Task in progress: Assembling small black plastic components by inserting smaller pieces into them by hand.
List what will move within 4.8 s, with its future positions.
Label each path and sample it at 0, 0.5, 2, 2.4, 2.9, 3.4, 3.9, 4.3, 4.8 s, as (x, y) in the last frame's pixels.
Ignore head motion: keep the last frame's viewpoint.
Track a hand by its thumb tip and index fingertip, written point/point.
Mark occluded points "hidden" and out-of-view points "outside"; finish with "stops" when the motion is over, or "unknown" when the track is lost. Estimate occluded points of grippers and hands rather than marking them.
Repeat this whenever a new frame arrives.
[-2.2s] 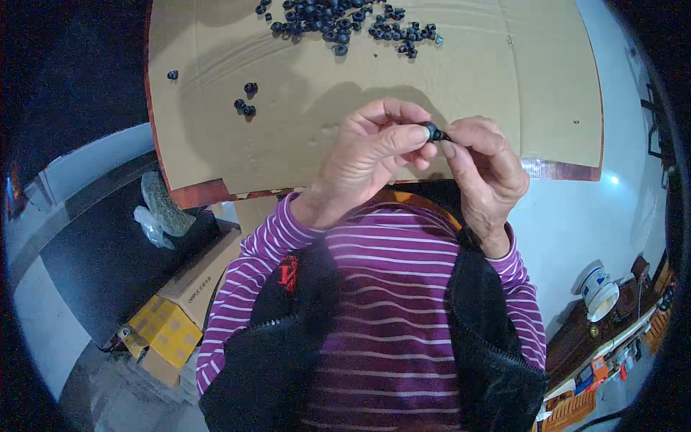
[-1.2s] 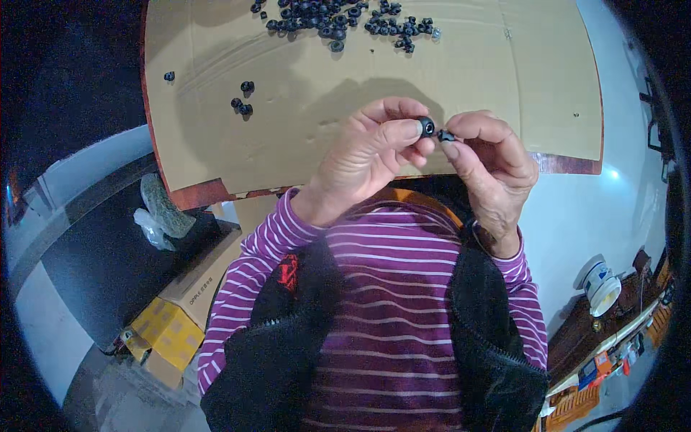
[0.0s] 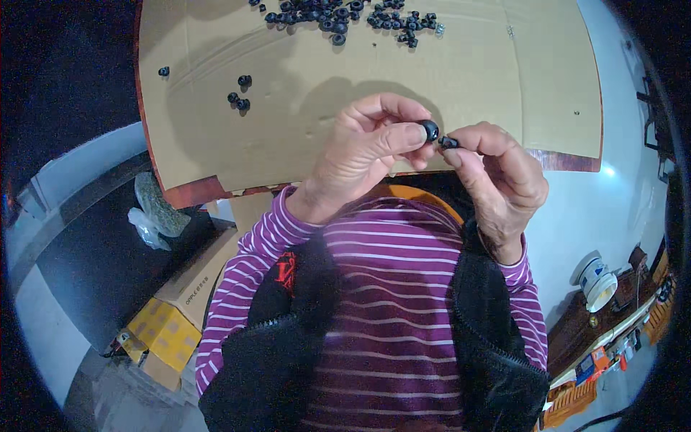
round black plastic shell: (429, 132) (430, 140) (325, 112) (293, 100) (258, 90) stops
round black plastic shell: (339, 40) (339, 40) (339, 40) (345, 38) (361, 66) (379, 98) (377, 100) (381, 99) (369, 86)
left hand: (411, 130)/(422, 112) (413, 142)/(420, 122) (322, 121)/(320, 107) (275, 97)/(267, 84) (367, 106)/(381, 97) (374, 107)/(384, 89) (374, 108)/(384, 92) (379, 109)/(383, 92) (371, 95)/(371, 81)
right hand: (455, 152)/(459, 141) (451, 154)/(458, 148) (381, 108)/(378, 90) (359, 56)/(351, 41) (379, 130)/(377, 101) (414, 61)/(420, 48) (445, 44)/(442, 28) (497, 52)/(505, 42) (476, 111)/(485, 95)

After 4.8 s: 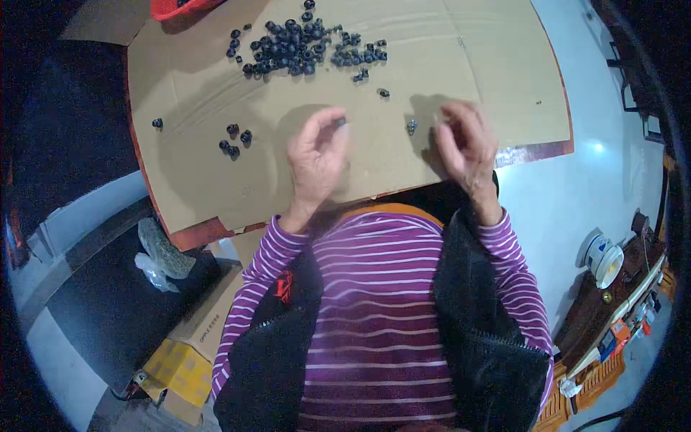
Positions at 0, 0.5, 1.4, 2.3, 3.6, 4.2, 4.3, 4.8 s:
tangle of small metal springs: (411, 126) (405, 127) (404, 136) (403, 134) (400, 136) (401, 133) stops
left hand: (345, 129)/(342, 116) (384, 134)/(373, 112) (389, 137)/(393, 125) (390, 138)/(395, 126) (398, 146)/(395, 136) (399, 145)/(397, 135) (398, 146)/(397, 132) (393, 140)/(395, 129)
right hand: (439, 126)/(446, 109) (413, 135)/(417, 120) (414, 142)/(408, 134) (413, 143)/(408, 134) (412, 145)/(411, 137) (411, 144)/(412, 136) (413, 142)/(413, 135) (408, 138)/(410, 132)

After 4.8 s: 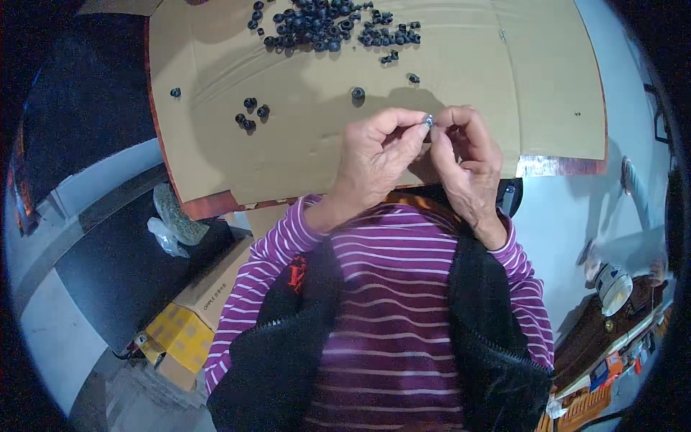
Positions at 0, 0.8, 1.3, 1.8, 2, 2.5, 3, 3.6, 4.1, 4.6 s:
right hand: (436, 129)/(440, 123) (434, 127)/(439, 121) (436, 128)/(437, 119) (439, 131)/(440, 121) (443, 128)/(441, 118) (443, 126)/(437, 123) (441, 122)/(432, 121) (429, 128)/(426, 124) (431, 135)/(430, 127) (431, 132)/(427, 121)

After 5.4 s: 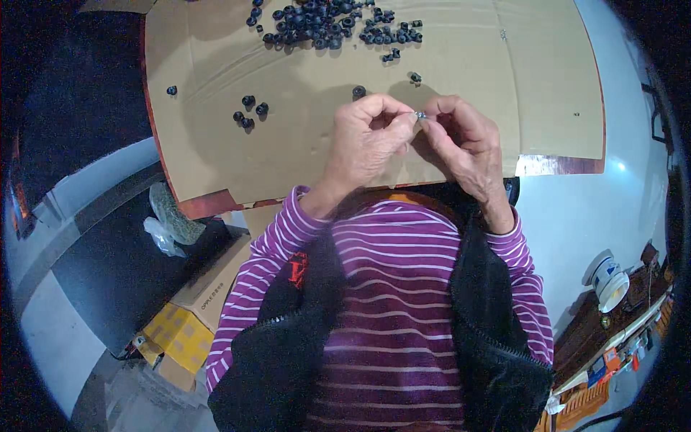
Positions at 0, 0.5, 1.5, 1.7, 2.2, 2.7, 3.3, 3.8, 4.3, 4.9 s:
tangle of small metal springs: (421, 114) (422, 111) (428, 106) (429, 105) (433, 96) (437, 90) (440, 95) (441, 100) (436, 106) (433, 109)
left hand: (411, 119)/(412, 118) (404, 113)/(413, 115) (406, 95)/(419, 110) (417, 98)/(424, 107) (423, 91)/(430, 102) (429, 91)/(428, 96) (432, 98)/(430, 92) (432, 105)/(432, 92) (425, 102)/(430, 106) (421, 106)/(433, 115)
right hand: (428, 126)/(427, 116) (429, 125)/(425, 113) (431, 112)/(433, 100) (438, 107)/(438, 97) (446, 102)/(446, 92) (446, 103)/(445, 95) (452, 101)/(446, 95) (454, 101)/(448, 95) (449, 112)/(443, 104) (446, 117)/(440, 104)

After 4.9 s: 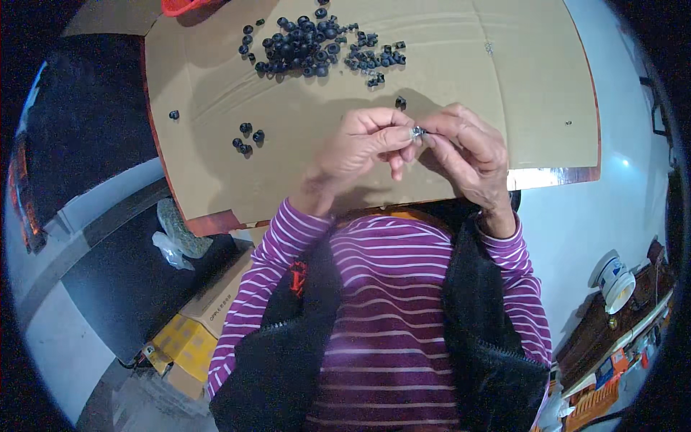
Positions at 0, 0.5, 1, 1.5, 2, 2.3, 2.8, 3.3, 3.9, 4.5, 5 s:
tangle of small metal springs: (418, 132) (424, 119) (425, 120) (419, 120) (420, 121) (421, 125) (431, 134) (443, 108) hidden hidden hidden
left hand: (406, 130)/(419, 138) (418, 132)/(413, 116) (416, 131)/(419, 114) (409, 120)/(409, 109) (414, 127)/(407, 106) (415, 130)/(405, 107) (421, 142)/(424, 128) (414, 119)/(412, 104) (415, 173)/(410, 169) (390, 130)/(380, 116) (362, 118)/(353, 96)
right hand: (431, 139)/(425, 127) (434, 126)/(428, 120) (434, 124)/(425, 119) (430, 127)/(427, 116) (429, 130)/(427, 122) (436, 130)/(432, 124) (442, 135)/(433, 133) (446, 116)/(441, 107) (456, 94)/(456, 84) (438, 117)/(435, 106) (415, 117)/(410, 102)

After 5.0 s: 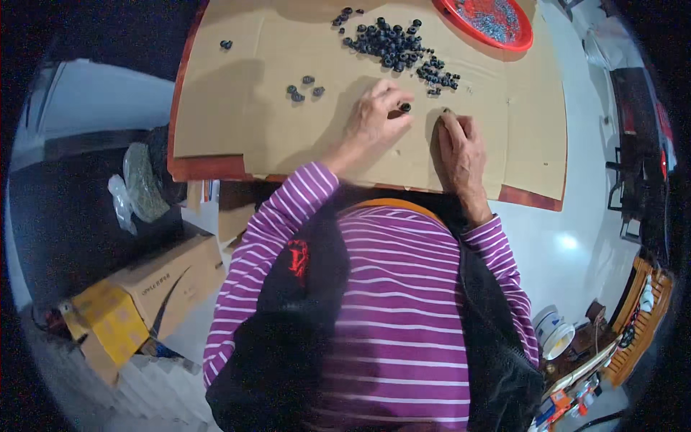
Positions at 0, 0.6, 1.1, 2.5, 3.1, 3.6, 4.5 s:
round black plastic shell: (405, 107) (409, 100) (411, 108) (435, 126) (431, 126) (430, 135) (410, 127)
left hand: (403, 117)/(405, 97) (404, 107)/(406, 103) (398, 102)/(413, 102) (430, 134)/(437, 118) (420, 118)/(426, 127) (422, 130)/(424, 138) (400, 128)/(408, 122)
right hand: (444, 130)/(445, 117) (463, 134)/(464, 124) (463, 136)/(463, 129) (445, 131)/(442, 125) (438, 140)/(437, 132) (434, 147)/(436, 141) (454, 120)/(452, 106)

